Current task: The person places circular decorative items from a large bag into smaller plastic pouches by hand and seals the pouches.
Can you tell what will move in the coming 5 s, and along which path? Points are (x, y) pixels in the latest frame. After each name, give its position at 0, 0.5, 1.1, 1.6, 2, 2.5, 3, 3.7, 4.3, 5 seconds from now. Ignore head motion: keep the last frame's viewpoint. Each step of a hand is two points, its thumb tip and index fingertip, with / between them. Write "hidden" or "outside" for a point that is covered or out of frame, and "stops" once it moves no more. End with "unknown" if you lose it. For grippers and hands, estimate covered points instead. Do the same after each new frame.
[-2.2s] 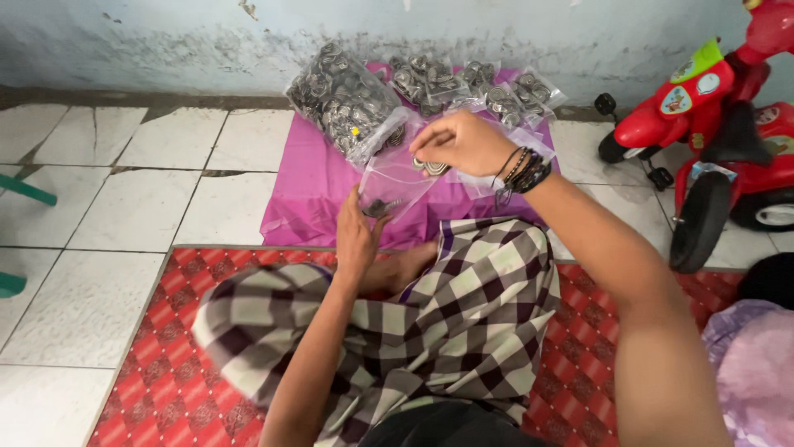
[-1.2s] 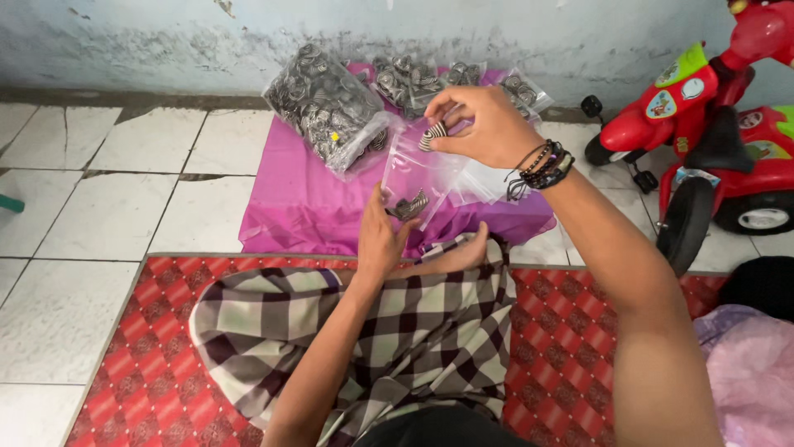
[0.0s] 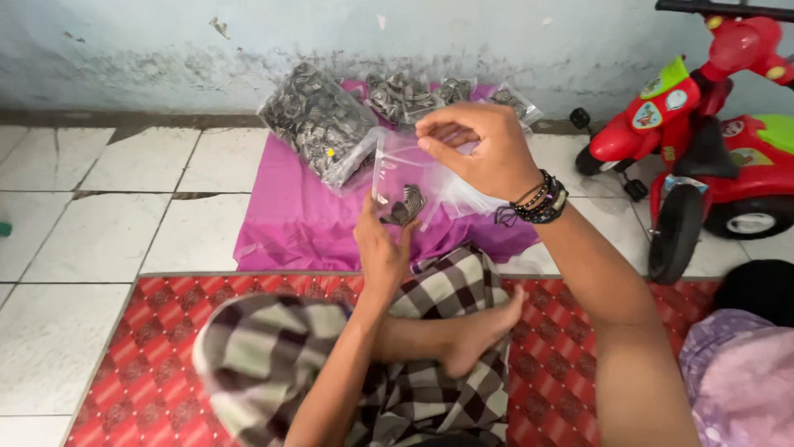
small clear plastic pouch: (408, 181) (420, 179) (361, 197) (361, 201) (363, 202) (354, 204) stops
left hand: (422, 222)/(371, 191) (412, 216)/(387, 175) (372, 223)/(339, 202) (368, 224)/(337, 203) (370, 225)/(339, 204) (368, 225)/(335, 204) (364, 226)/(333, 205) (362, 227)/(329, 209) stops
right hand: (423, 142)/(418, 124) (442, 152)/(433, 134) (380, 177)/(378, 168) (364, 168)/(373, 160) (359, 190)/(370, 178) (363, 170)/(369, 180) (343, 183)/(355, 179) (360, 179)/(366, 178) (355, 180)/(364, 182) (367, 177)/(369, 177)

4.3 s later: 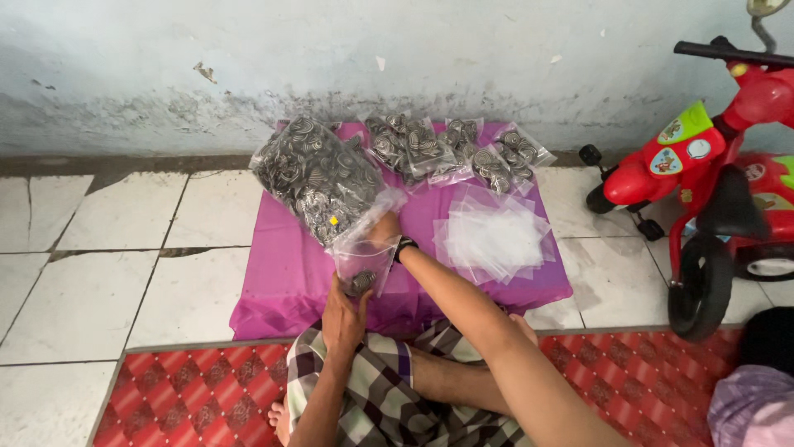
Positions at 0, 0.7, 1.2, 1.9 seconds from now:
small clear plastic pouch: (362, 268) (365, 270) (377, 268) (387, 277)
bunch of spiral-patterned discs: hidden hidden (388, 228) (414, 260)
left hand: (374, 293)/(337, 274) (372, 297)/(337, 275) (380, 295)/(347, 272) (390, 303)/(356, 276)
right hand: (360, 230)/(369, 231) (373, 226)/(374, 225) (391, 228)/(387, 218) (423, 262)/(412, 245)

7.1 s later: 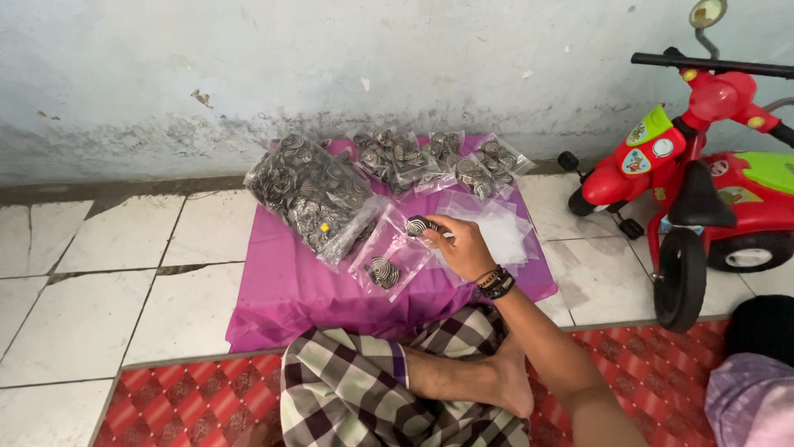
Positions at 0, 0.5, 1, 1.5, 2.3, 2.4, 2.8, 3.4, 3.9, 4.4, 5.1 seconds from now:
small clear plastic pouch: (392, 257) (392, 257) (392, 257) (377, 250) (384, 270) (386, 275) (386, 309) (372, 288) (335, 271) (336, 255) (342, 260)
bunch of spiral-patterned discs: (419, 226) (419, 220) (414, 223) (400, 222) (415, 230) (418, 231) (412, 257) hidden hidden hidden hidden
right hand: (426, 233)/(425, 219) (426, 224)/(424, 210) (420, 226)/(420, 212) (406, 231)/(407, 213) (432, 224)/(427, 217) (435, 224)/(431, 220) (427, 252)/(426, 247) (392, 241)/(390, 228) (368, 254)/(368, 241) (363, 236)/(371, 231) (377, 232)/(378, 228)

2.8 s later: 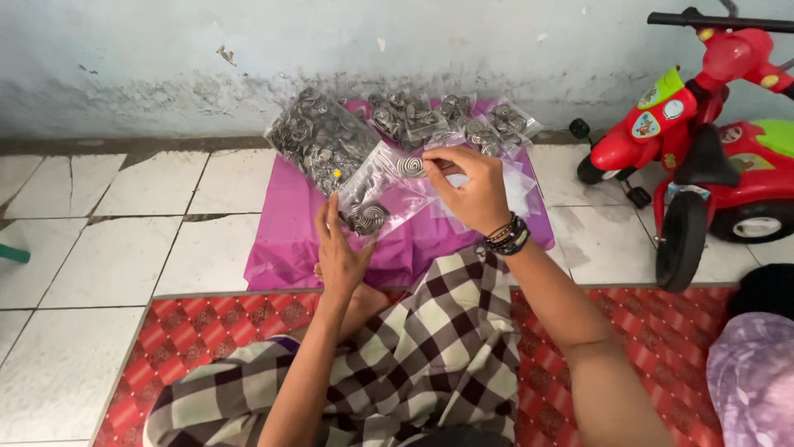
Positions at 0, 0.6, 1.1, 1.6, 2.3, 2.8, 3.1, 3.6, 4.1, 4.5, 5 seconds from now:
small clear plastic pouch: (383, 195) (374, 193) (344, 204) (346, 193) (351, 196) (351, 198) (352, 197) (356, 197) stops
bunch of spiral-patterned discs: hidden hidden hidden hidden (393, 182) (408, 166) (377, 176) (376, 185) hidden hidden hidden
left hand: (379, 237)/(336, 195) (372, 238)/(335, 203) (367, 238)/(327, 217) (366, 224)/(326, 211) (366, 226)/(328, 213) (366, 227)/(326, 213) (365, 229)/(327, 212) (367, 232)/(331, 210) stops
right hand: (424, 163)/(423, 158) (396, 166)/(395, 155) (376, 201)/(377, 190) (373, 188)/(381, 184) (386, 183)/(387, 179) (413, 173)/(418, 169) (376, 180)/(375, 170) (370, 195)/(367, 189) (370, 178)/(369, 168) (381, 194)/(380, 195) (372, 197)/(378, 198)

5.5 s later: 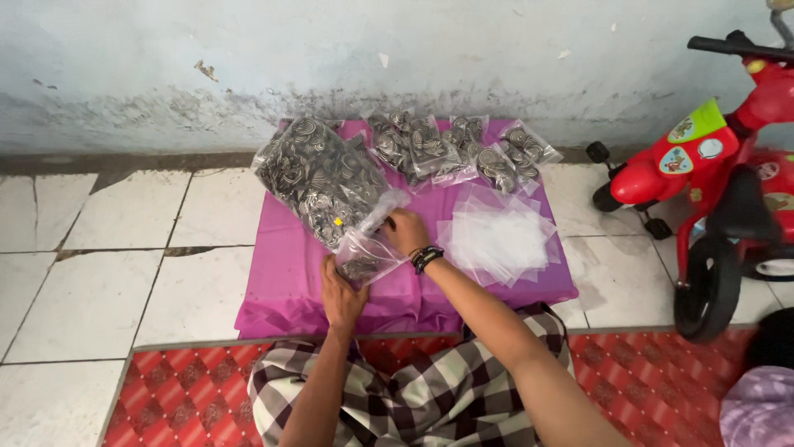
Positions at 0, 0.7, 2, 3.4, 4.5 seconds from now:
right hand: (384, 226)/(386, 223) (398, 225)/(393, 209) (390, 228)/(394, 225) (372, 238)/(380, 242) (370, 233)/(374, 231)

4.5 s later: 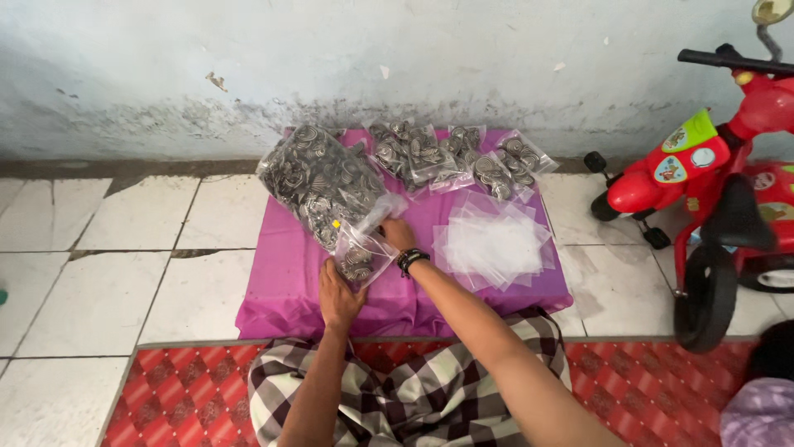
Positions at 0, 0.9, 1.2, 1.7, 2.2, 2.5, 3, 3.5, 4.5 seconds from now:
small clear plastic pouch: (362, 258) (359, 260) (356, 257) (353, 253) (361, 240) (372, 232) (372, 224) (380, 226) (391, 248)
bunch of spiral-patterned discs: hidden (392, 217) (359, 228) (374, 223) (377, 210) (391, 196) (401, 193) hidden hidden
left hand: (371, 283)/(332, 258) (369, 284)/(328, 256) (370, 282)/(328, 258) (367, 282)/(326, 257) (371, 267)/(334, 252) (379, 265)/(340, 244) (375, 257)/(331, 229) (378, 255)/(333, 215) (396, 275)/(376, 230)
right hand: (371, 232)/(375, 231) (401, 234)/(407, 209) (371, 241)/(368, 220) (374, 229)/(372, 207) (381, 217)/(383, 190) (395, 203)/(395, 178) (407, 194)/(401, 176) (416, 217)/(401, 209) (407, 254)/(407, 250)

